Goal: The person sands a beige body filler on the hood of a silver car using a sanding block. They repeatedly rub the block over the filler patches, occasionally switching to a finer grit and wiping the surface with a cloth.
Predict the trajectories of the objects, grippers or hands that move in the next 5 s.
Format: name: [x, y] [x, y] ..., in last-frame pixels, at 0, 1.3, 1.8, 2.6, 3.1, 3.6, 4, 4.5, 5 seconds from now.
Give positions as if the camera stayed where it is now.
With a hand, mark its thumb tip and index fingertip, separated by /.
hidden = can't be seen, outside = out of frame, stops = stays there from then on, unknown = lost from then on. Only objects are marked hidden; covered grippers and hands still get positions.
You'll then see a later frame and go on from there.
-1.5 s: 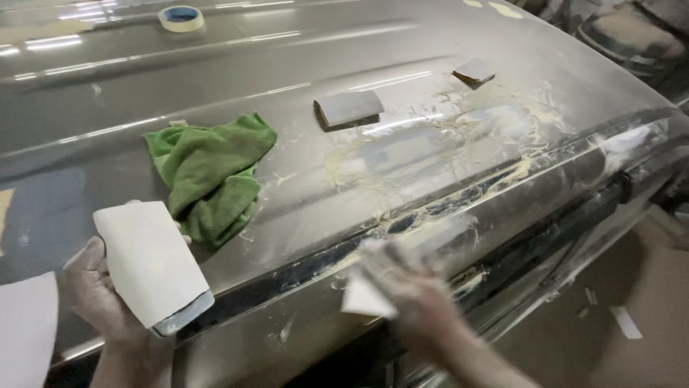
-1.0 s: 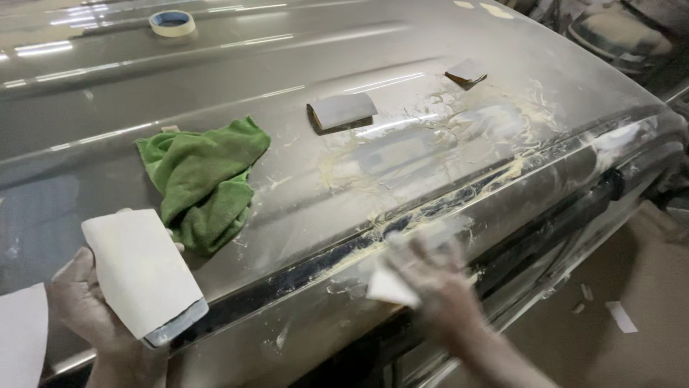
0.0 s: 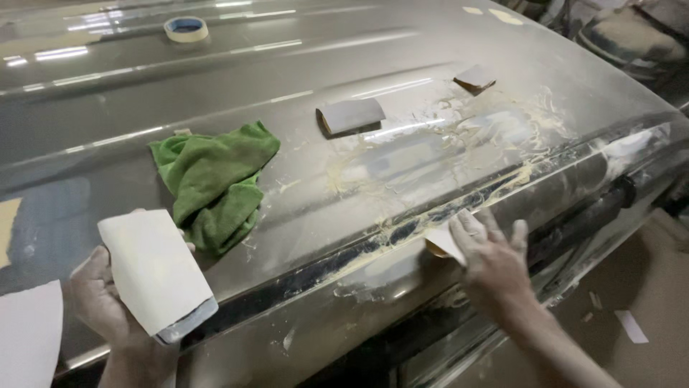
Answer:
folded piece of sandpaper: [447, 240] [404, 284] [417, 306] [447, 269] [513, 242] [458, 228] [492, 230] [475, 237] [426, 268]
left hand: [92, 261]/[146, 229] [96, 253]/[149, 222] [97, 254]/[150, 223] [97, 251]/[149, 221] [103, 250]/[153, 224] [95, 251]/[145, 218] stops
right hand: [468, 240]/[451, 221] [419, 309]/[392, 289] [433, 309]/[438, 321] [464, 275]/[447, 268] [523, 218]/[510, 209] [456, 232]/[446, 224] [462, 229]/[444, 226] [447, 240]/[437, 231] [399, 278]/[386, 266]

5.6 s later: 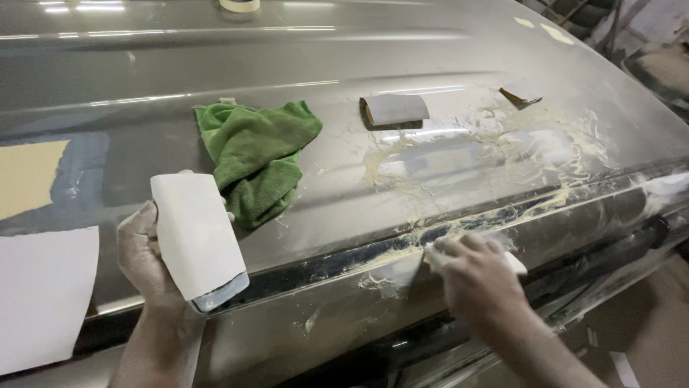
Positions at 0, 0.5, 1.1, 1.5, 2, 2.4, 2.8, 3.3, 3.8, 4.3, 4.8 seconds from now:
sanding block wrapped in white sandpaper: [199, 241] [199, 241] [197, 244] [200, 243] [214, 228] [228, 162] [215, 137] [246, 139] [248, 137] [269, 123] [285, 127]
folded piece of sandpaper: [476, 258] [478, 283] [427, 338] [478, 306] [449, 254] [322, 145] [332, 142] stops
large white sandpaper sheet: [43, 300] [43, 300] [43, 300] [43, 300] [43, 300] [43, 300] [43, 300] [14, 164] [75, 127] [231, 53] [223, 45]
left hand: [146, 207]/[193, 187] [145, 204]/[197, 183] [147, 214]/[194, 193] [156, 213]/[196, 194] [163, 203]/[197, 186] [191, 131]/[208, 117] [198, 119]/[180, 104] [180, 175]/[125, 141] [143, 162]/[138, 155] [227, 105]/[232, 83] [252, 72]/[274, 89]
right hand: [441, 263]/[422, 254] [472, 285]/[466, 288] [396, 343]/[402, 354] [474, 298]/[469, 305] [447, 219]/[433, 215] [300, 133]/[308, 92] [220, 167]/[223, 109] [247, 133]/[242, 108] [249, 121]/[245, 104] [269, 111]/[269, 92] [291, 99]/[287, 90]

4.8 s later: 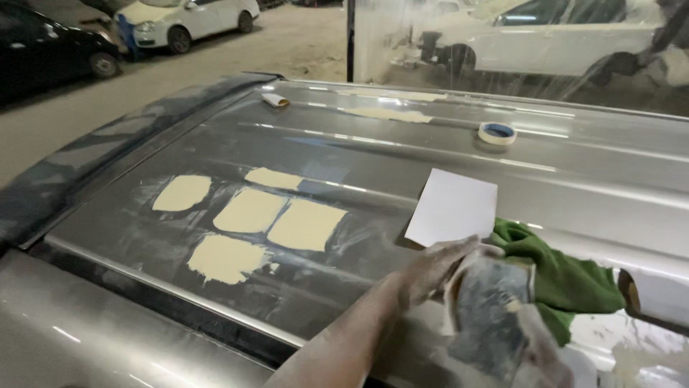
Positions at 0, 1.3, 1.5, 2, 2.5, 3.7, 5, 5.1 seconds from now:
sanding block wrapped in white sandpaper: [491, 310] [342, 201] [349, 199] [348, 202] [345, 226] [344, 210] [337, 223] [334, 206]
left hand: [475, 240]/[491, 257] [317, 173]/[330, 174] [332, 175]/[350, 181] [340, 174]/[340, 181] [348, 222]/[342, 207] [336, 190]/[337, 194] [313, 229]/[327, 206] [316, 212]/[323, 200]
right hand: [513, 288]/[508, 268] [341, 216]/[354, 190] [354, 204]/[361, 189] [351, 223]/[360, 208] [339, 246]/[340, 227] [350, 223]/[351, 199] [351, 232]/[335, 209] [352, 224]/[343, 203]

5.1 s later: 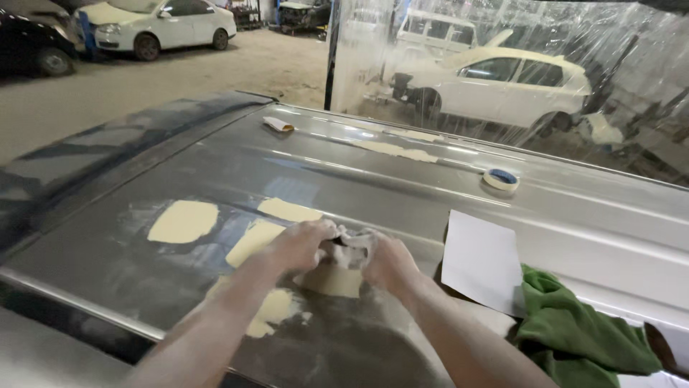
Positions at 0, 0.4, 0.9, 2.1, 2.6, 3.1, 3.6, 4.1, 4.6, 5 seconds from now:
sanding block wrapped in white sandpaper: [344, 249] [342, 264] [340, 247] [350, 250] [344, 266] [346, 270] [351, 261] [360, 261] [362, 271] [353, 279]
left hand: [323, 254]/[331, 241] [324, 260]/[337, 237] [312, 251]/[333, 231] [318, 255]/[349, 217] [311, 277]/[331, 250] [307, 280]/[330, 255] [321, 268]/[346, 239] [331, 267]/[357, 240] [335, 280]/[360, 246] [325, 285]/[342, 252]
right hand: [366, 271]/[354, 246] [361, 275]/[351, 249] [360, 262]/[346, 240] [362, 285]/[349, 236] [359, 288]/[346, 255] [365, 296]/[343, 255] [367, 281]/[354, 246] [377, 284]/[361, 242] [379, 292]/[364, 258] [369, 299]/[348, 257]

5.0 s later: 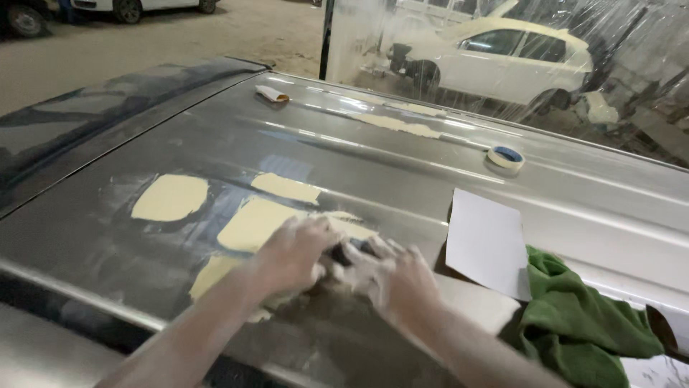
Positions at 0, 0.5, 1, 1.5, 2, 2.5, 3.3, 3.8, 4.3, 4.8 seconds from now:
sanding block wrapped in white sandpaper: [351, 259] [341, 262] [338, 260] [337, 254] [338, 240] [326, 234] [336, 238] [353, 243] [364, 253] [365, 253]
left hand: [322, 265]/[341, 231] [312, 270]/[338, 234] [301, 257]/[324, 239] [304, 253]/[329, 241] [300, 241]/[327, 217] [294, 232]/[321, 206] [307, 240]/[332, 217] [324, 242]/[354, 221] [334, 253]/[357, 232] [329, 256]/[357, 230]
right hand: [367, 279]/[346, 236] [362, 287]/[349, 246] [362, 279]/[340, 238] [354, 275]/[340, 236] [354, 267]/[334, 223] [336, 252]/[325, 221] [360, 258]/[349, 224] [378, 265]/[355, 231] [388, 274]/[366, 242] [386, 278]/[366, 240]

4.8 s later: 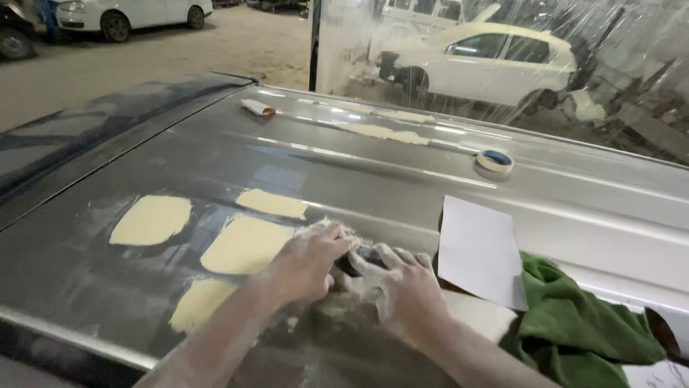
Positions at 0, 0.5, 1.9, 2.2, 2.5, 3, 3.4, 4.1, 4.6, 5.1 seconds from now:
sanding block wrapped in white sandpaper: [356, 264] [338, 278] [320, 256] [312, 218] [320, 266] [337, 282] [421, 233] [417, 240] [419, 240] [356, 284]
left hand: [320, 269]/[347, 241] [305, 284]/[328, 255] [285, 253]/[309, 232] [288, 224]/[313, 201] [277, 270]/[302, 246] [305, 291]/[318, 255] [336, 273]/[313, 227] [343, 270]/[310, 239] [414, 317]/[393, 270] [209, 187]/[210, 187]
right hand: [379, 288]/[356, 251] [365, 301]/[344, 270] [333, 272]/[309, 244] [341, 240]/[316, 211] [341, 297]/[320, 261] [353, 304]/[340, 267] [448, 245]/[434, 237] [447, 251]/[430, 239] [447, 252]/[434, 239] [377, 309]/[366, 264]

